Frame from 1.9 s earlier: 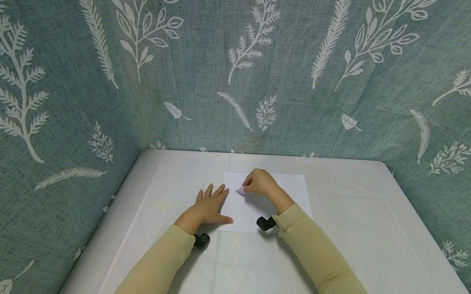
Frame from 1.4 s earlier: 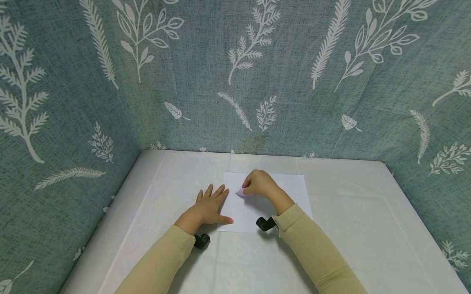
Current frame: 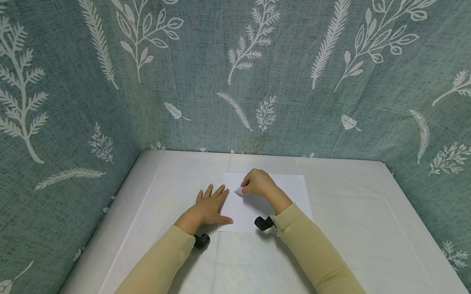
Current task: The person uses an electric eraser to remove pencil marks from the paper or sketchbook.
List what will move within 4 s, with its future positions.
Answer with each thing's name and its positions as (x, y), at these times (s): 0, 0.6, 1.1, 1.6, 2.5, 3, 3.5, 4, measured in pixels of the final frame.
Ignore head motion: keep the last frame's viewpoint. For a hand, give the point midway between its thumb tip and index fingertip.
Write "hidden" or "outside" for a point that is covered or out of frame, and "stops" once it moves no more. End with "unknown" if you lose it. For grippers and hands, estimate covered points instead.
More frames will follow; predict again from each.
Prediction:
lilac electric eraser: (241, 191) (248, 186) (265, 184) (288, 189) (316, 195) (321, 197) (325, 199) (325, 199)
right hand: (236, 190) (243, 185) (259, 181) (281, 186) (307, 190) (311, 190) (315, 191) (318, 191)

